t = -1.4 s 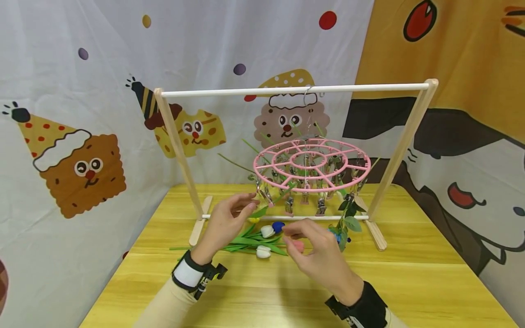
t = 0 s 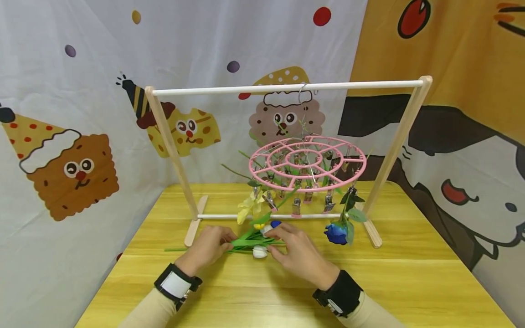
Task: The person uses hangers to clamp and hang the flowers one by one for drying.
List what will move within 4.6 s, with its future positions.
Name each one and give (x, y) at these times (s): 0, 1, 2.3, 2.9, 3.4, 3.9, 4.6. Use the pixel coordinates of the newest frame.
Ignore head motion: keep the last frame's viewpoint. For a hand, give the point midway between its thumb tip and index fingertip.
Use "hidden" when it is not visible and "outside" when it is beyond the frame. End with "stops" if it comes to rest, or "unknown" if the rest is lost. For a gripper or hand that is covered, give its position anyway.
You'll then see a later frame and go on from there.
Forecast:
pale blue tulip: (244, 240) (251, 245) (268, 244) (272, 238) (274, 234) (280, 226) (292, 225)
left hand: (237, 245) (245, 250) (266, 248) (245, 218) (260, 218) (280, 216) (284, 204)
right hand: (269, 245) (267, 237) (273, 253) (286, 248) (283, 239) (281, 227) (296, 219)

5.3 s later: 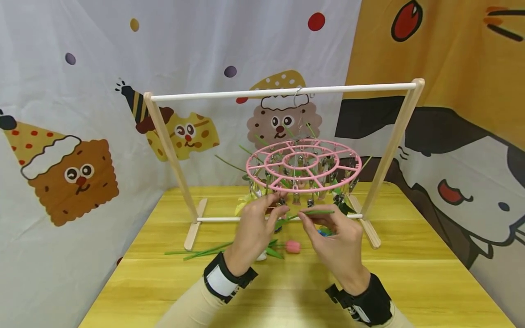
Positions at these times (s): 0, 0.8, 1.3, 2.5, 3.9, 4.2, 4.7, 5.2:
pale blue tulip: (291, 218) (292, 216) (293, 215) (282, 213) (257, 208) stops
left hand: (291, 202) (281, 204) (284, 203) (278, 200) (246, 193) (240, 223) (229, 247) (229, 248)
right hand: (305, 216) (306, 216) (306, 215) (297, 224) (264, 260) (258, 261) (252, 258) (248, 256)

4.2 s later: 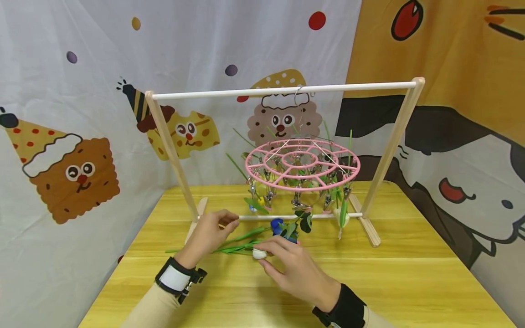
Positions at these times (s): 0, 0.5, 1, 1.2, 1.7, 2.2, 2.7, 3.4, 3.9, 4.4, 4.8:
dark blue tulip: (247, 235) (247, 235) (245, 238) (244, 238) (245, 233) (243, 229) (248, 217) (261, 218) (289, 219) (301, 220) (304, 218)
left hand: (240, 221) (230, 245) (230, 246) (230, 243) (236, 236) (233, 221) (240, 216) (266, 221) (290, 226) (295, 211) (293, 207)
right hand: (259, 259) (252, 256) (249, 254) (249, 250) (252, 238) (257, 235) (258, 227) (271, 231) (300, 215) (323, 204) (324, 208)

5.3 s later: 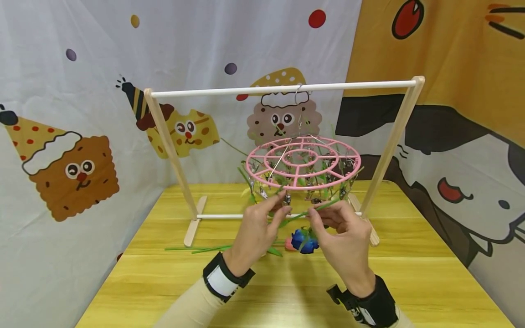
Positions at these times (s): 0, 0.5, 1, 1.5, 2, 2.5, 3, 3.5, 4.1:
dark blue tulip: (299, 216) (292, 217) (288, 213) (287, 211) (289, 212) (287, 213) (273, 211) (266, 207) hidden
left hand: (293, 201) (285, 199) (280, 201) (276, 201) (282, 200) (284, 199) (277, 200) (268, 195) (257, 189)
right hand: (315, 213) (308, 216) (309, 217) (306, 214) (307, 213) (303, 215) (290, 224) (292, 238) (292, 244)

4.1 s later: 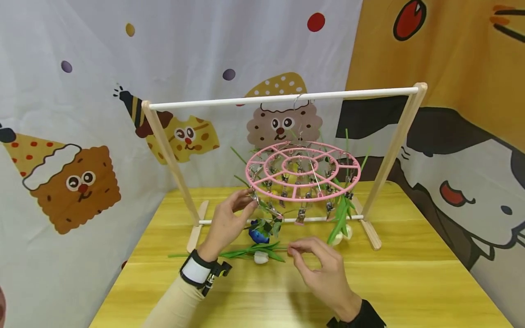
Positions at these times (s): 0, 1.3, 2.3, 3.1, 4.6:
pink tulip: (263, 249) (261, 253) (264, 256) (278, 254) (299, 239)
left hand: (258, 197) (243, 262) (257, 259) (270, 256) (280, 234)
right hand: (294, 253) (277, 255) (273, 257) (274, 258) (303, 239)

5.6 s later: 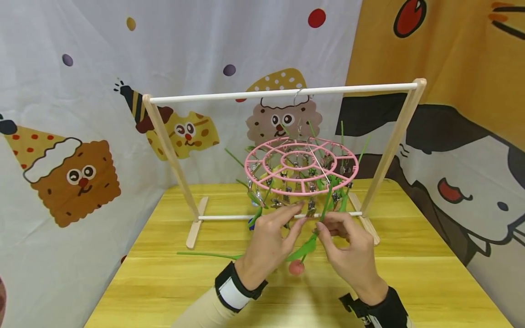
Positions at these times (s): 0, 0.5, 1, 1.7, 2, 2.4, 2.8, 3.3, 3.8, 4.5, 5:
pink tulip: (317, 231) (315, 229) (309, 219) (298, 222) (294, 220) (292, 220) (291, 221) (290, 219) (291, 219) (278, 214) (270, 209)
left hand: (309, 214) (304, 211) (302, 207) (294, 205) (288, 205) (283, 205) (282, 206) (281, 206) (285, 207) (276, 202) (266, 195)
right hand: (323, 225) (325, 221) (320, 220) (309, 225) (306, 224) (303, 225) (302, 225) (300, 224) (301, 223) (297, 231) (291, 239)

